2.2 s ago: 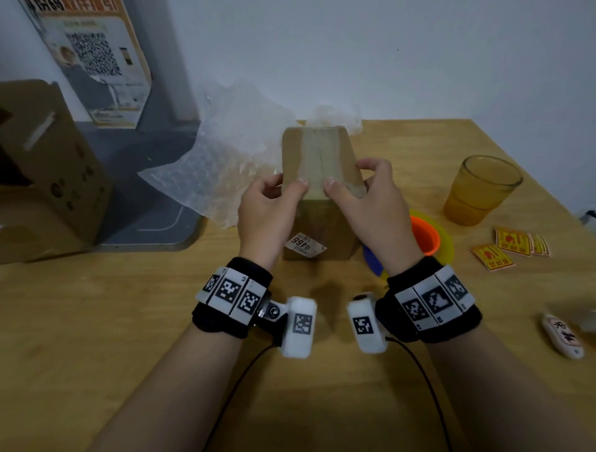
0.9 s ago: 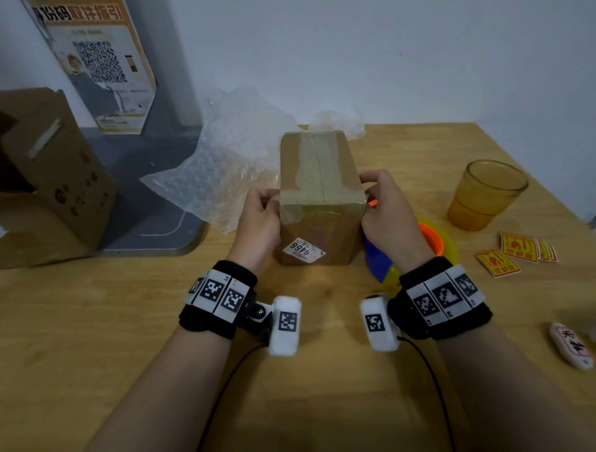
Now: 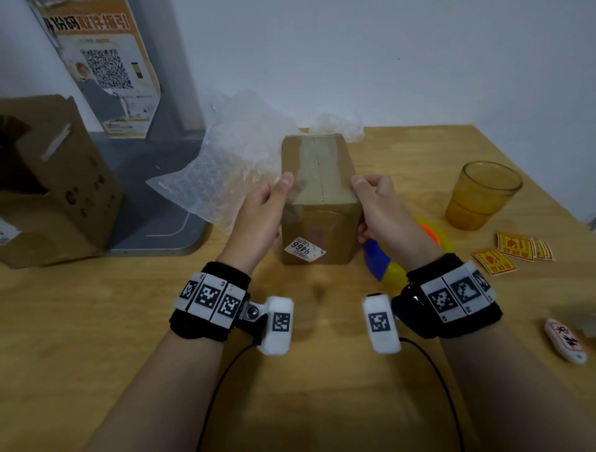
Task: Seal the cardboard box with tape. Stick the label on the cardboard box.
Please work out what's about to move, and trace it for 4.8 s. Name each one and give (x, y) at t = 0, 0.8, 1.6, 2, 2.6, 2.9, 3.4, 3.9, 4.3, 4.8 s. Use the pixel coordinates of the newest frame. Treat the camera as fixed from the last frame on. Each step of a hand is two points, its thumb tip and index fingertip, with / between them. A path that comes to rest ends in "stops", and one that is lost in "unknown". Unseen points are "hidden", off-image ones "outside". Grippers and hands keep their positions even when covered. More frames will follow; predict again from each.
white shipping label: hidden hidden outside outside outside outside (523, 241) outside (559, 235) (383, 195)
white shipping label: hidden hidden hidden hidden hidden hidden hidden (515, 243) (570, 279) (570, 279)
left hand: (291, 175)/(288, 203) (290, 207)/(301, 189) (280, 195)/(303, 190) (328, 197)/(347, 177) (504, 269)/(550, 285) (526, 266)/(551, 272) (491, 228)/(496, 238) (530, 243)/(528, 254) (532, 261)/(529, 269) (345, 165)/(355, 183)
right hand: (355, 175)/(358, 178) (336, 216)/(336, 191) (352, 206)/(340, 192) (405, 229)/(393, 218) outside/(579, 294) (580, 292)/(589, 258) (481, 266)/(504, 202) (571, 241)/outside (521, 244)/(543, 192) (349, 224)/(361, 160)

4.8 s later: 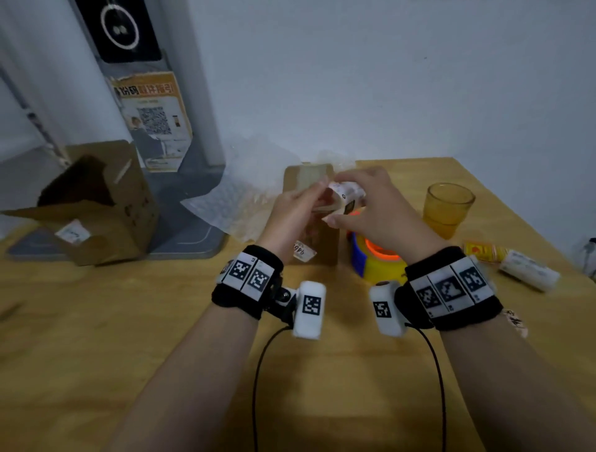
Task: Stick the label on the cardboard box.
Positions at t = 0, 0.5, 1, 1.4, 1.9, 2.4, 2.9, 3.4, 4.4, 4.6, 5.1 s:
white shipping label: (345, 199) (315, 184) (319, 169) (319, 175) (318, 182) (317, 179) (314, 183) (313, 185) (320, 169) (328, 162) (348, 157)
translucent label backing sheet: hidden hidden hidden hidden hidden hidden hidden hidden hidden (310, 168) (271, 155)
left hand: (323, 181)/(331, 194) (301, 173)/(297, 175) (313, 176)/(316, 168) (319, 174)/(322, 172) (315, 168)/(322, 172) (311, 166)/(321, 169) (312, 165)/(323, 172) (313, 166)/(323, 171) (303, 167)/(312, 179) (293, 166)/(303, 177) (249, 166)/(249, 169)
right hand: (325, 221)/(334, 178) (320, 190)/(319, 170) (321, 173)/(320, 171) (323, 174)/(328, 176) (328, 174)/(327, 174) (327, 175)/(326, 172) (319, 171)/(326, 168) (323, 175)/(326, 174) (338, 167)/(336, 173) (351, 167)/(346, 173) (383, 163)/(375, 166)

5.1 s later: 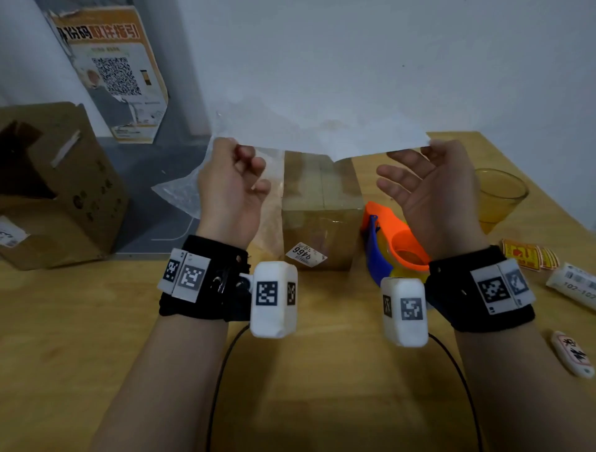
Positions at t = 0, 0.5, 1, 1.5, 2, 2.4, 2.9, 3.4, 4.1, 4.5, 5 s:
white shipping label: (382, 137) (374, 127) (348, 163) (332, 142) (317, 151) (321, 152) (322, 169) (323, 167) (323, 173) stops
left hand: (239, 145)/(240, 151) (200, 162)/(188, 153) (363, 172)/(357, 130) (315, 137)/(326, 112) (302, 172)/(300, 144) (299, 173)/(284, 154) (304, 182)/(305, 172) (308, 182)/(311, 172) (317, 182)/(322, 180) (304, 169)/(305, 148) (319, 176)/(328, 162)
right hand: (428, 146)/(416, 150) (412, 146)/(392, 145) (380, 136)/(371, 146) (369, 115)/(358, 136) (346, 124)/(356, 126) (344, 137)/(348, 139) (335, 156)/(342, 160) (335, 153)/(340, 155) (336, 158)/(352, 158) (332, 148)/(312, 182) (343, 143)/(320, 157)

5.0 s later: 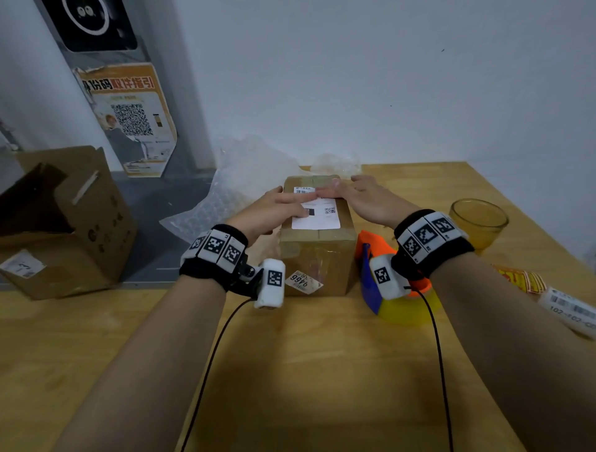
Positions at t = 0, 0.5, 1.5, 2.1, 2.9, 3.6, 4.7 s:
small taped cardboard box: (318, 238) (318, 238) (318, 238) (318, 238) (299, 291) (259, 340) (259, 340)
white shipping label: (316, 209) (316, 209) (316, 209) (316, 209) (300, 224) (269, 225) (269, 225)
left hand: (313, 209)/(321, 195) (303, 196)/(309, 185) (305, 215)/(306, 197) (315, 221)/(302, 184) (309, 276)/(305, 219) (340, 225)/(365, 208) (322, 269)/(344, 265)
right hand: (335, 179)/(315, 191) (325, 183)/(314, 188) (326, 203)/(317, 194) (313, 204)/(316, 183) (315, 216)/(316, 241) (436, 271)/(458, 285) (354, 327)/(350, 348)

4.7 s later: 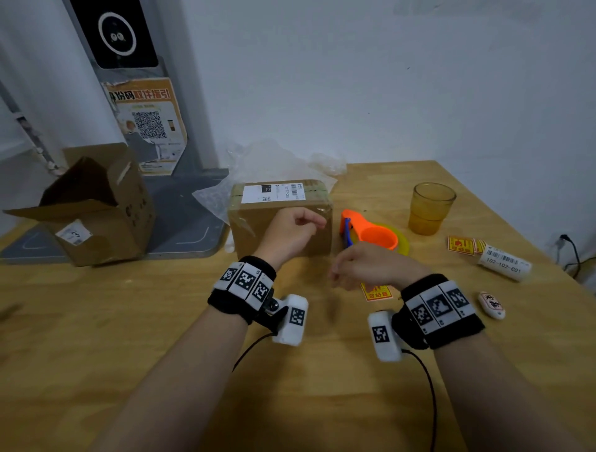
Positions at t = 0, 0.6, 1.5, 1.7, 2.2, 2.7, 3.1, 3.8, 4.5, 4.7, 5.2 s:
yellow and red fragile sticker: (377, 292) (364, 283) (341, 279) (337, 278) (338, 280) (338, 271) (325, 214) (310, 180) (323, 160) (322, 160) (307, 165)
left hand: (312, 226)/(328, 221) (314, 261)/(331, 258) (331, 271)/(335, 259) (332, 275)/(336, 260) (320, 269)/(331, 264) (327, 259)/(331, 259) (322, 207)/(320, 201) (306, 180)/(308, 171) (317, 176)/(318, 156) (317, 175)/(317, 157) (310, 170)/(297, 157)
right hand: (336, 268)/(333, 283) (364, 297)/(385, 290) (344, 291)/(345, 293) (346, 288)/(346, 294) (342, 290)/(354, 288) (337, 278)/(351, 284) (328, 208)/(337, 205) (315, 179)/(313, 172) (328, 161)/(325, 155) (327, 160)/(324, 153) (312, 164)/(315, 161)

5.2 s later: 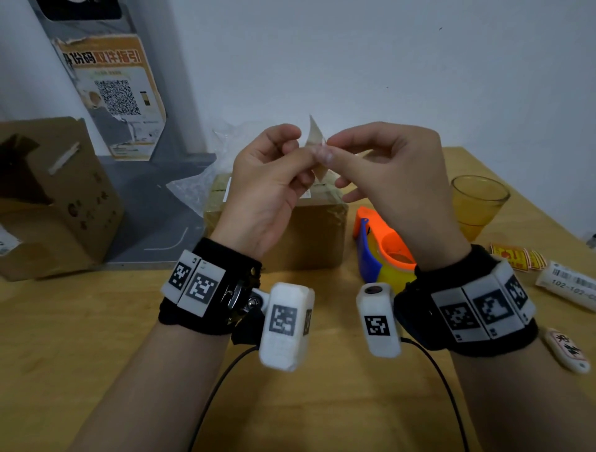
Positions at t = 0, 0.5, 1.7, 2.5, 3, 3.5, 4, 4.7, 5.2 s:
yellow and red fragile sticker: (318, 149) (372, 132) (314, 175) (342, 179) (317, 175) (305, 212) (303, 221) stops
small sticker backing paper: hidden (280, 162) (166, 188) (156, 287) stops
left hand: (320, 158)/(301, 137) (266, 158)/(250, 143) (239, 160)/(225, 159) (336, 191)/(329, 174) (302, 168)/(309, 166) (287, 174)/(291, 166) (288, 206)/(294, 186) (295, 204)/(291, 187) (295, 204)/(292, 186)
right hand: (324, 147)/(329, 144) (391, 133)/(378, 144) (337, 163)/(333, 172) (336, 154)/(340, 137) (328, 165)/(330, 173) (318, 206)/(318, 210) (316, 218)/(315, 220) (315, 216)/(314, 215) (317, 214)/(313, 214)

